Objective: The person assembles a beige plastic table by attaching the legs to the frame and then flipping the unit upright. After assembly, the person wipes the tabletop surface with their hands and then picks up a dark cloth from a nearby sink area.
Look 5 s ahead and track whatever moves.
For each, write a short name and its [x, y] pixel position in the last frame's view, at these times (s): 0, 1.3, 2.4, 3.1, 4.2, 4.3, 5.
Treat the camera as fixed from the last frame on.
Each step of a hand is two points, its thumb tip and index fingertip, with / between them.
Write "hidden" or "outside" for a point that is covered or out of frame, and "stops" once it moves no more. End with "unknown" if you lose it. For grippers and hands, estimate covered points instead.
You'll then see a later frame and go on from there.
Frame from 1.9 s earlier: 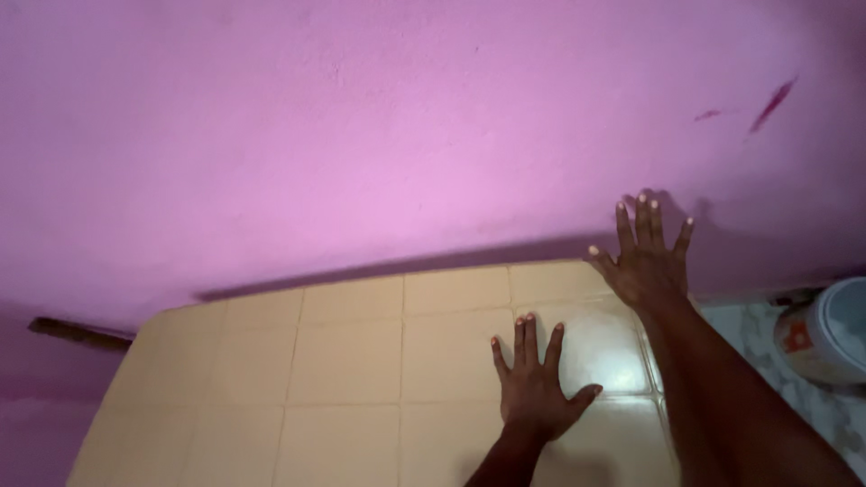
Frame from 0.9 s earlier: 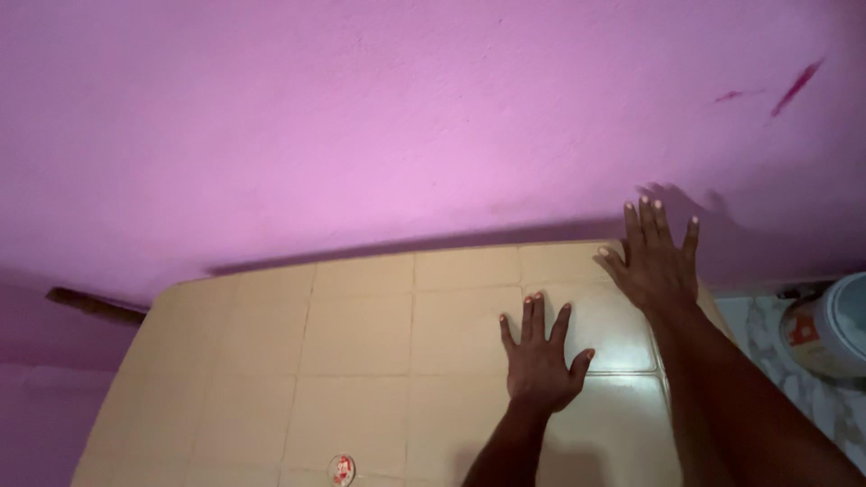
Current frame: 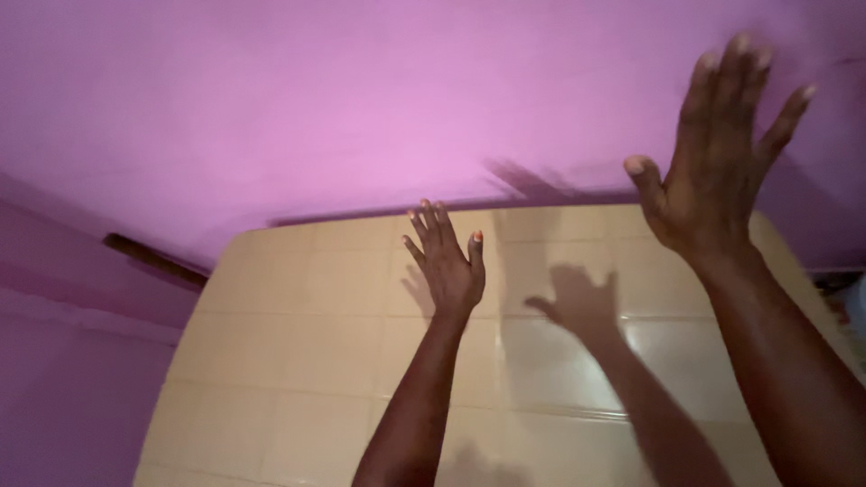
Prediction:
left hand: [477, 235]/[437, 208] [462, 357]/[449, 303] outside outside outside outside outside
right hand: [530, 303]/[556, 269] [511, 316]/[518, 282] outside outside outside outside outside

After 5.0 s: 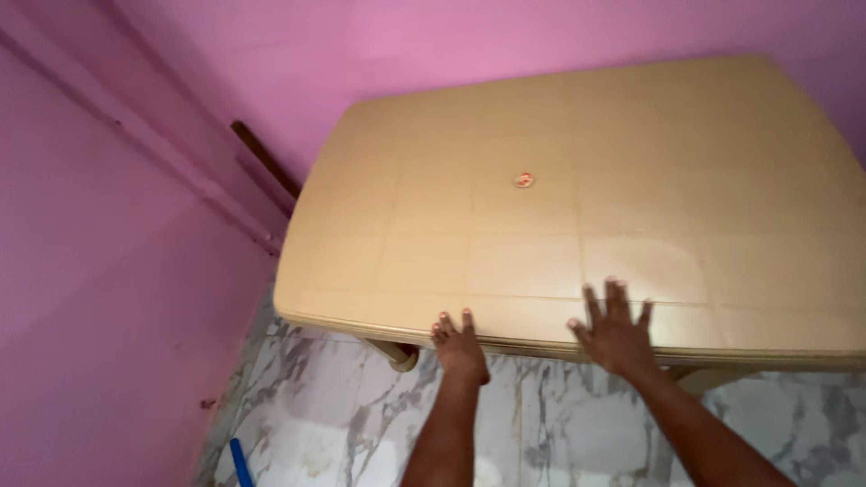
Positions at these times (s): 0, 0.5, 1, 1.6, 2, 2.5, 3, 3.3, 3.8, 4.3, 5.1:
left hand: [480, 378]/[462, 307] [494, 394]/[493, 343] [428, 312]/[395, 281] [448, 292]/[421, 258] [437, 301]/[419, 272] [361, 254]/[319, 229] [354, 287]/[314, 260] [344, 296]/[313, 278] [348, 297]/[311, 280] [333, 298]/[302, 280] [294, 302]/[263, 304]
right hand: [570, 321]/[589, 284] [509, 317]/[527, 285] [497, 320]/[513, 287] [496, 310]/[511, 280] [448, 312]/[456, 284] [432, 317]/[434, 288] [434, 317]/[438, 287] [436, 314]/[441, 286] [446, 319]/[452, 290] [254, 200]/[259, 149] [257, 280]/[254, 243]

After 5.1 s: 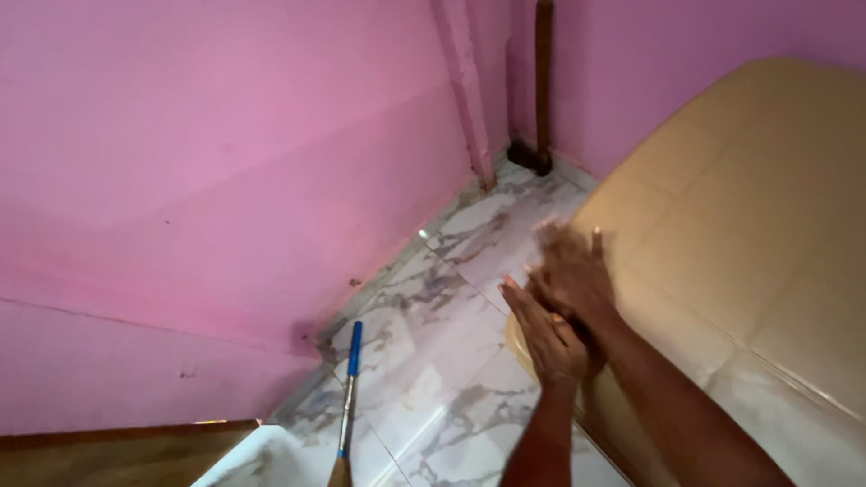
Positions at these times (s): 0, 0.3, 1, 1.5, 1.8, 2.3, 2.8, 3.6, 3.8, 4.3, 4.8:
left hand: [563, 311]/[518, 279] [567, 316]/[531, 274] [617, 334]/[588, 291] [658, 251]/[629, 208] [666, 257]/[629, 217] [661, 261]/[635, 220] [659, 259]/[632, 218] [657, 267]/[634, 230] [663, 266]/[640, 229] [726, 270]/[723, 226] outside
right hand: [530, 243]/[560, 189] [542, 239]/[570, 187] [627, 291]/[653, 247] [668, 280]/[687, 247] [720, 183]/[775, 132] [670, 199]/[703, 164] [727, 216]/[776, 179] outside outside outside outside

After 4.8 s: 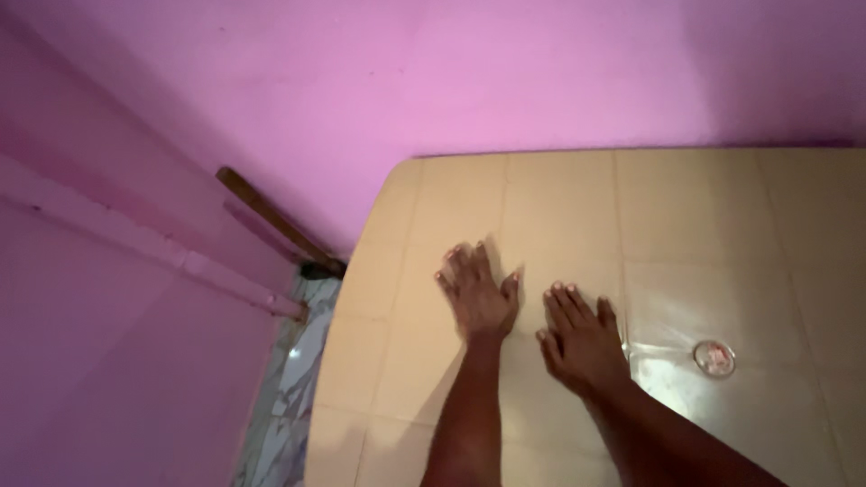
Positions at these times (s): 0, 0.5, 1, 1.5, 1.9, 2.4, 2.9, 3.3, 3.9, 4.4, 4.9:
left hand: [515, 276]/[479, 248] [506, 279]/[464, 249] [506, 275]/[458, 246] [496, 287]/[457, 247] [500, 295]/[497, 267] [616, 371]/[613, 341] [822, 268]/[770, 233] [846, 291]/[788, 248] [828, 298]/[780, 254] [810, 286]/[771, 257] outside/[863, 387]
right hand: [545, 333]/[551, 292] [503, 187]/[516, 137] [421, 123]/[436, 58] [453, 240]/[447, 201] [589, 335]/[583, 285] [845, 419]/[823, 369] outside outside outside outside outside

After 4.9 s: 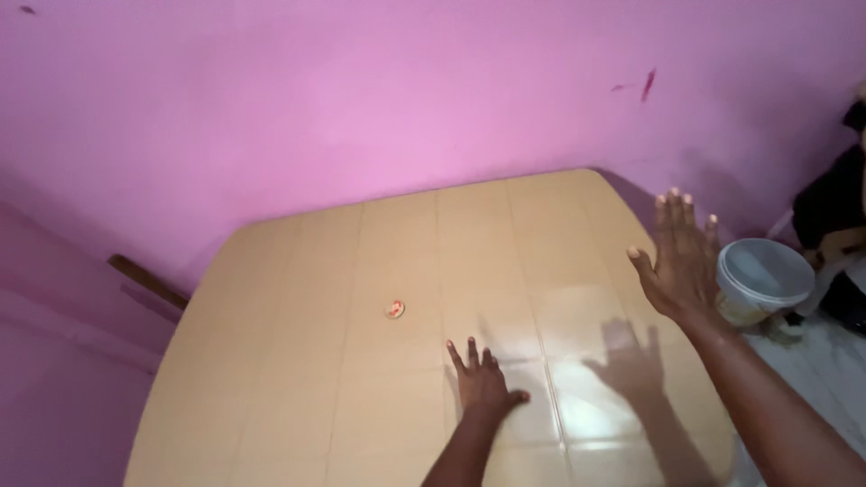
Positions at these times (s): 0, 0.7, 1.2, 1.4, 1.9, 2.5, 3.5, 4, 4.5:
dark cloth with gold border: [836, 203] [836, 203] [836, 203] [836, 203] [836, 203] [836, 203] outside outside outside
left hand: [531, 399]/[490, 356] outside/[516, 447] [688, 486]/[685, 481] [865, 439]/[861, 433] outside outside outside outside outside
right hand: [631, 249]/[665, 199] [638, 443]/[658, 399] outside/[817, 459] outside outside outside outside outside outside

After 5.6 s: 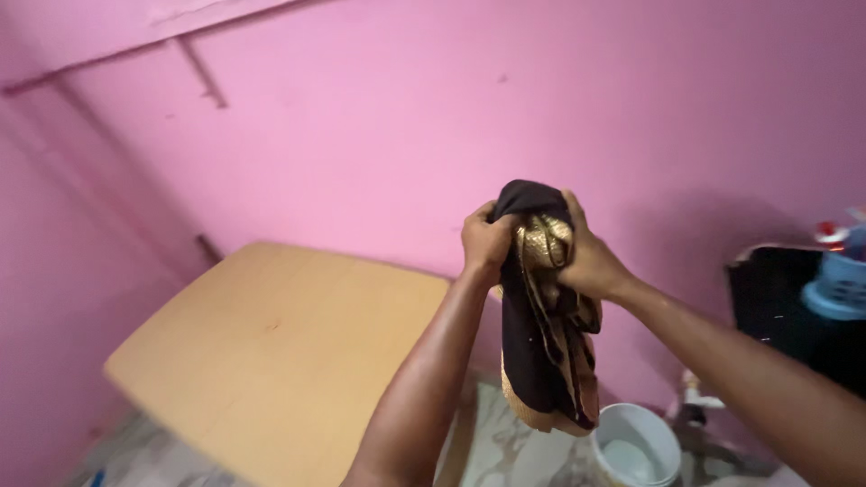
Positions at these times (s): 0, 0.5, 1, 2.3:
dark cloth with gold border: [544, 304] [376, 335] [264, 334] [264, 334]
left hand: [515, 215]/[511, 203] [375, 317]/[289, 255] [137, 343]/[133, 321] [169, 311]/[166, 306]
right hand: [537, 269]/[566, 186] [367, 222]/[349, 189] [256, 206]/[234, 190] [243, 304]/[217, 283]

